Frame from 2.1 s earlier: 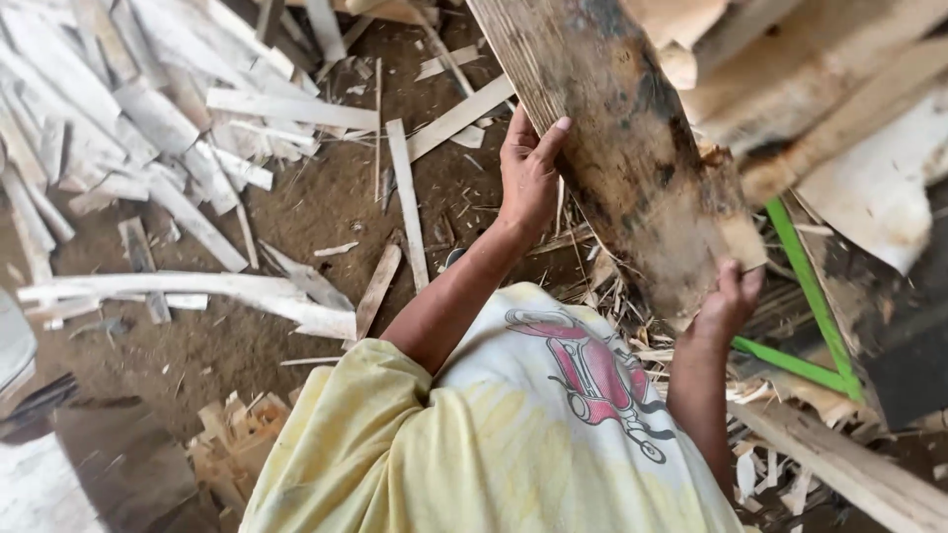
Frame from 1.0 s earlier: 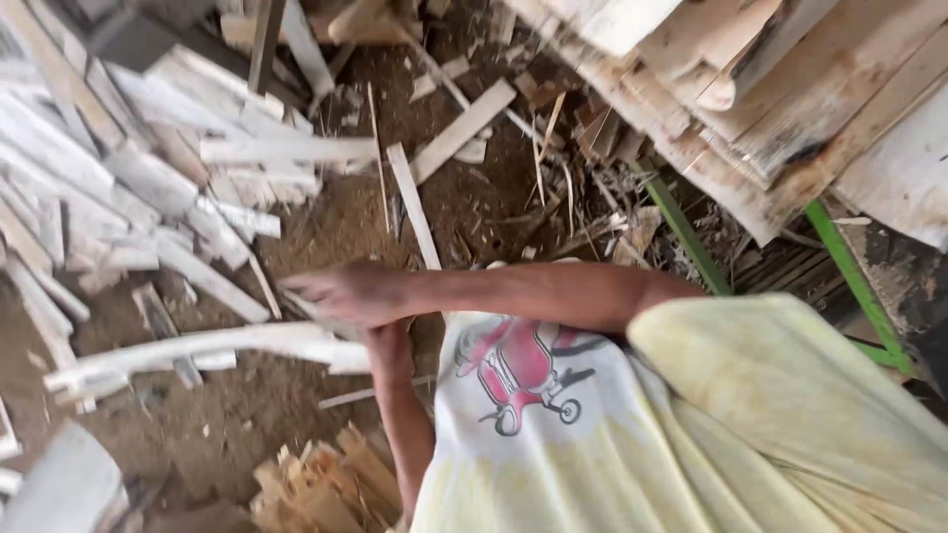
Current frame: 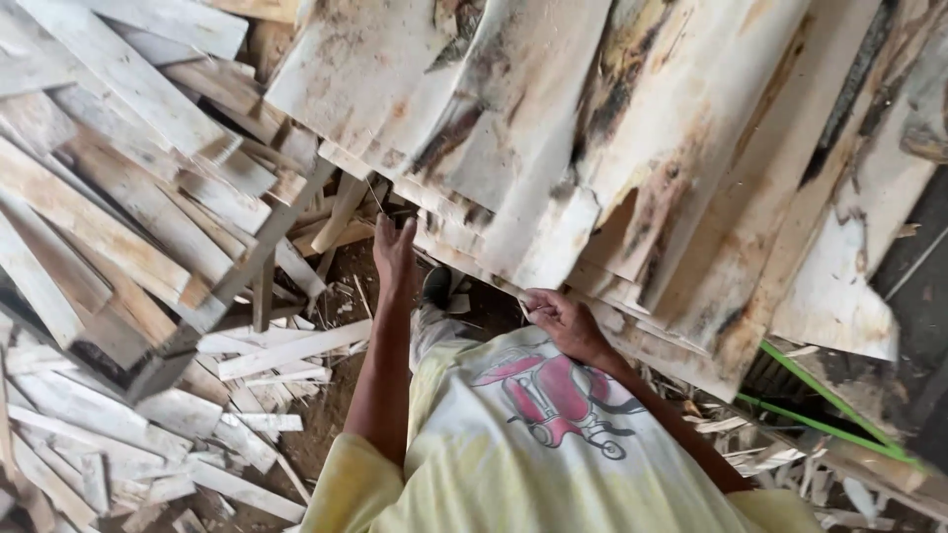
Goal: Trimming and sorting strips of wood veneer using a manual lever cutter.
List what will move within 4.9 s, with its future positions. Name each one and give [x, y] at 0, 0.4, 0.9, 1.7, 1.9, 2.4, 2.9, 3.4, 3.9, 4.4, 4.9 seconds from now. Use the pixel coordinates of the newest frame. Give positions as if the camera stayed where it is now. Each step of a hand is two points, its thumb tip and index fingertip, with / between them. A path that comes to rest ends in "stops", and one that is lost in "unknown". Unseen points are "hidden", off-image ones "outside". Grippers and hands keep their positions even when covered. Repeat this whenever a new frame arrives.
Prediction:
ragged tapered veneer sheet with grey patch: [526, 104] [526, 104] [502, 47] [462, 85] [465, 81] [408, 67] [433, 48] stops
curled veneer sheet with black and yellow streak: [674, 96] [674, 96] [674, 96] [674, 96] [674, 96] [674, 96] [674, 96] [723, 85] [820, 88] outside [940, 193]
left hand: [415, 217]/[383, 207] [414, 155]/[376, 132] [457, 110]/[429, 83] [398, 154]/[378, 148] [403, 136]/[398, 135] [358, 95]/[347, 100] [517, 180]/[506, 154] [574, 199]/[555, 196] [611, 202]/[609, 206] [824, 277]/[825, 231] [583, 282]/[603, 224]
right hand: [534, 314]/[530, 291] [524, 279]/[544, 247] [501, 270]/[517, 245] [511, 285]/[533, 254] [519, 287]/[541, 257] [578, 297]/[626, 261] [617, 273]/[656, 230] [608, 270]/[646, 225] [704, 264]/[726, 226] [749, 292]/[750, 282] [675, 307]/[704, 308]

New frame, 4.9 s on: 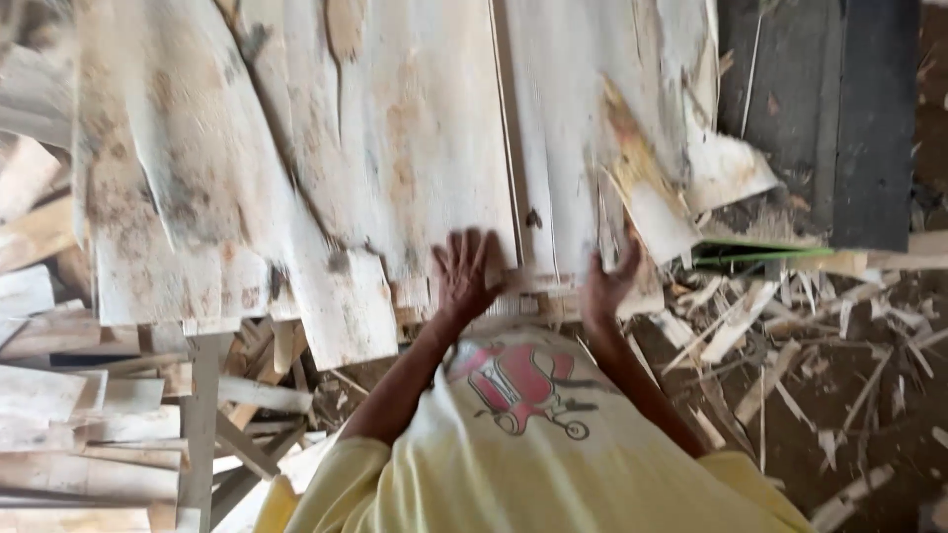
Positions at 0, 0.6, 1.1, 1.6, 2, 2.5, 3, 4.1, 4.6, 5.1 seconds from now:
pale veneer sheet with a long hole: [430, 133] [430, 133] [415, 160] [457, 152] [497, 155] [465, 178] [531, 214] [783, 178] [912, 171] outside
left hand: [508, 289]/[485, 233] [501, 290]/[477, 242] [472, 312]/[437, 275] [458, 305]/[427, 268] [409, 304]/[385, 268] [444, 340]/[415, 309] [501, 360]/[492, 316] [574, 309]/[543, 285] [614, 299]/[604, 284] [750, 363]/[725, 332]
right hand: [595, 253]/[619, 235] [504, 271]/[524, 240] [503, 249]/[530, 233] [519, 255]/[528, 223] [629, 243]/[630, 211] [553, 298]/[556, 288] [590, 302]/[582, 264] [734, 289]/[754, 269] [812, 303]/[822, 291] [848, 325]/[822, 301]

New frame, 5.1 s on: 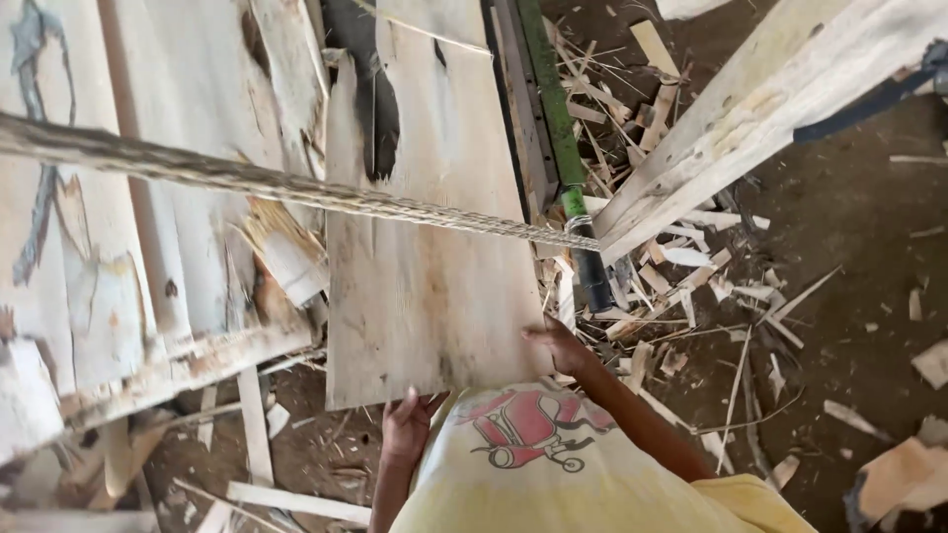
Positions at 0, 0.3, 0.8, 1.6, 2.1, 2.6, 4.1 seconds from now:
pale veneer sheet with a long hole: [430, 192] [420, 190] [426, 137] [418, 146] [412, 137] [383, 186] [411, 181]
green cutter lever with blade and black grip: [551, 118] [551, 118] [561, 118] [535, 148] [539, 125] [552, 138] [552, 136]
left hand: [403, 384]/[408, 359] [434, 360]/[432, 353] [437, 270]/[437, 267] [427, 261]/[418, 251] [402, 292]/[411, 289] [350, 337]/[353, 333] [394, 351]/[403, 344]
right hand: [525, 328]/[522, 310] [569, 279]/[560, 273] [559, 274]/[577, 228] [541, 296]/[562, 264] [552, 283]/[569, 247] [586, 275]/[576, 271] [472, 283]/[480, 257]

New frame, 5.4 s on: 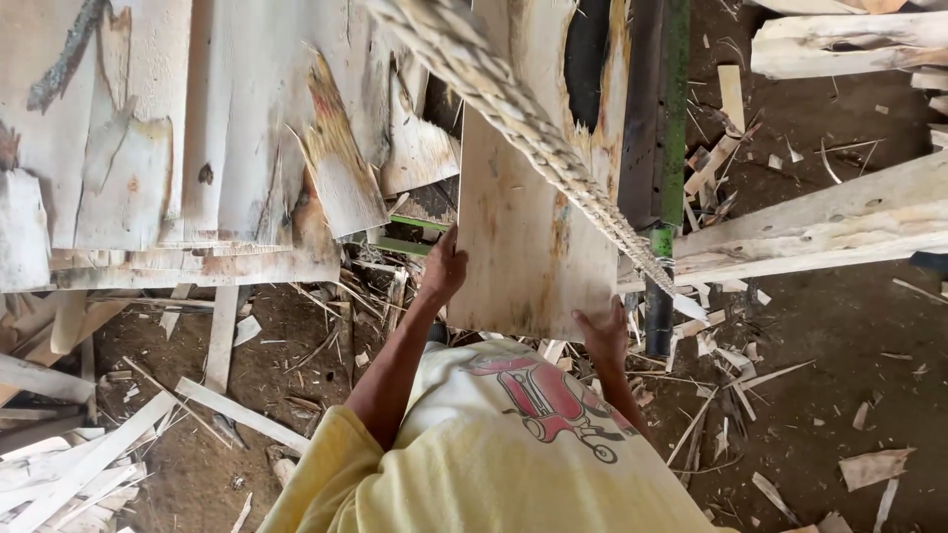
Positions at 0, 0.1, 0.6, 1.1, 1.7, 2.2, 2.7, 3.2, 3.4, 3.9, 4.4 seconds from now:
pale veneer sheet with a long hole: [541, 155] [540, 154] [533, 157] [537, 162] [534, 164] [547, 170] [552, 172] [536, 191] [542, 193] [549, 178] [548, 177]
green cutter lever with blade and black grip: [667, 133] [667, 133] [667, 133] [667, 133] [667, 133] [667, 133] [667, 133] [667, 133] [667, 133] [670, 166] [668, 163]
left hand: [460, 256]/[457, 220] [460, 255]/[459, 221] [453, 264]/[453, 251] [457, 264]/[455, 246] [457, 270]/[456, 244] [470, 275]/[471, 253] [470, 302]/[469, 284] [460, 299]/[459, 275] [470, 298]/[470, 276] [490, 292]/[487, 282] [499, 294]/[498, 276]
right hand: [573, 313]/[616, 294] [582, 313]/[620, 296] [596, 316]/[598, 308] [596, 316]/[594, 309] [591, 317]/[593, 301] [600, 334]/[603, 328] [612, 331]/[615, 329] [612, 337]/[618, 337] [632, 334]/[630, 334] [641, 310]/[637, 301] [624, 317]/[639, 302]

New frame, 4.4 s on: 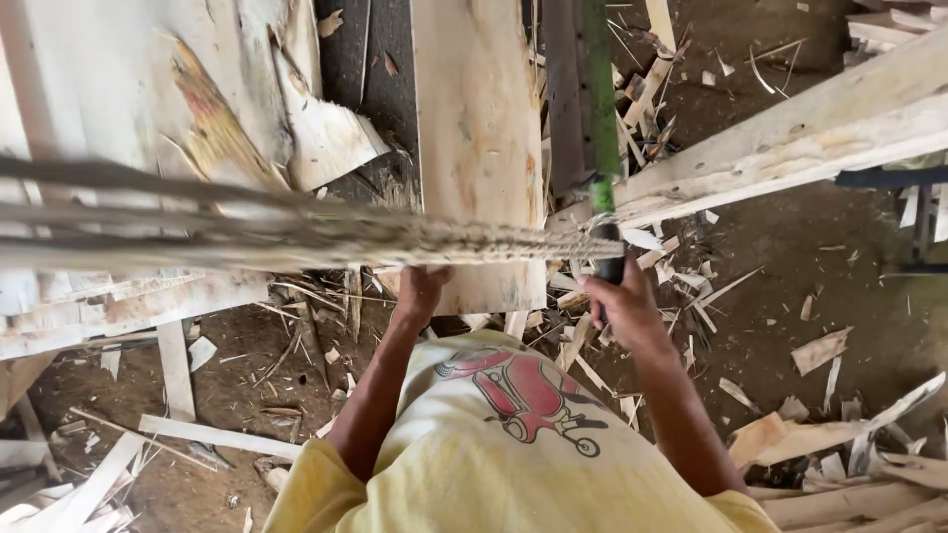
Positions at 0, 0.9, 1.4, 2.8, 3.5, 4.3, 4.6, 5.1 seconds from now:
pale veneer sheet with a long hole: [478, 133] [478, 130] [472, 130] [464, 130] [479, 126] [471, 102] [442, 111] [407, 98]
green cutter lever with blade and black grip: [595, 104] [599, 92] [586, 94] [571, 84] [563, 111] [568, 119] [592, 93] [574, 95]
left hand: [452, 269]/[448, 250] [457, 278]/[455, 258] [443, 290]/[447, 269] [445, 254]/[435, 237] [452, 241]/[439, 226] [448, 200]/[443, 185] [412, 246]/[412, 230] [393, 267]/[390, 253]
right hand: [578, 275]/[592, 254] [593, 270]/[613, 230] [583, 280]/[603, 236] [584, 276]/[599, 245] [564, 292]/[590, 251] [566, 284]/[576, 252] [603, 262]/[594, 245] [463, 279]/[478, 255]

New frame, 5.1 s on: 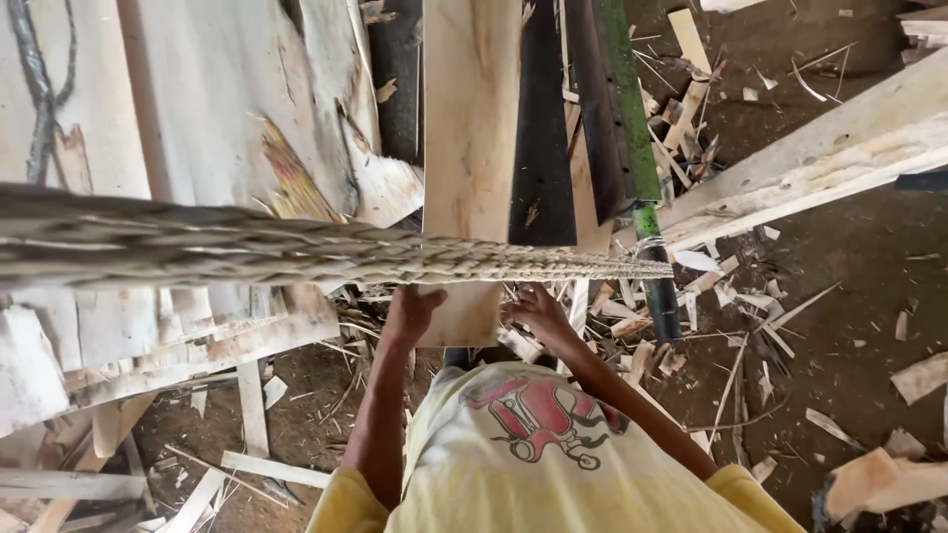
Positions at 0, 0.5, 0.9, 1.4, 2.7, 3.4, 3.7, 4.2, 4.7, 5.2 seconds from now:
pale veneer sheet with a long hole: [470, 141] [311, 150] [309, 239] [309, 239] [332, 375] [261, 386] [282, 293] [256, 322] [298, 195] [387, 130]
green cutter lever with blade and black grip: [625, 118] [625, 118] [625, 118] [625, 118] [625, 118] [625, 118] [625, 118] [625, 118] [673, 110] [694, 102]
left hand: [447, 296]/[443, 282] [233, 364]/[221, 334] [348, 274]/[376, 268] [396, 299]/[413, 300] [394, 364]/[393, 359] [292, 379]/[277, 361] [212, 388]/[223, 382] [261, 374]/[274, 358] [189, 256]/[195, 236] [336, 165]/[332, 163]
right hand: [512, 306]/[525, 283] [521, 288]/[513, 290] [536, 301]/[528, 296] [451, 292]/[442, 286] [449, 346]/[443, 318] [406, 408]/[392, 389] [398, 383]/[388, 373] [575, 303]/[561, 297] [666, 248]/[671, 214] [683, 249]/[695, 196]

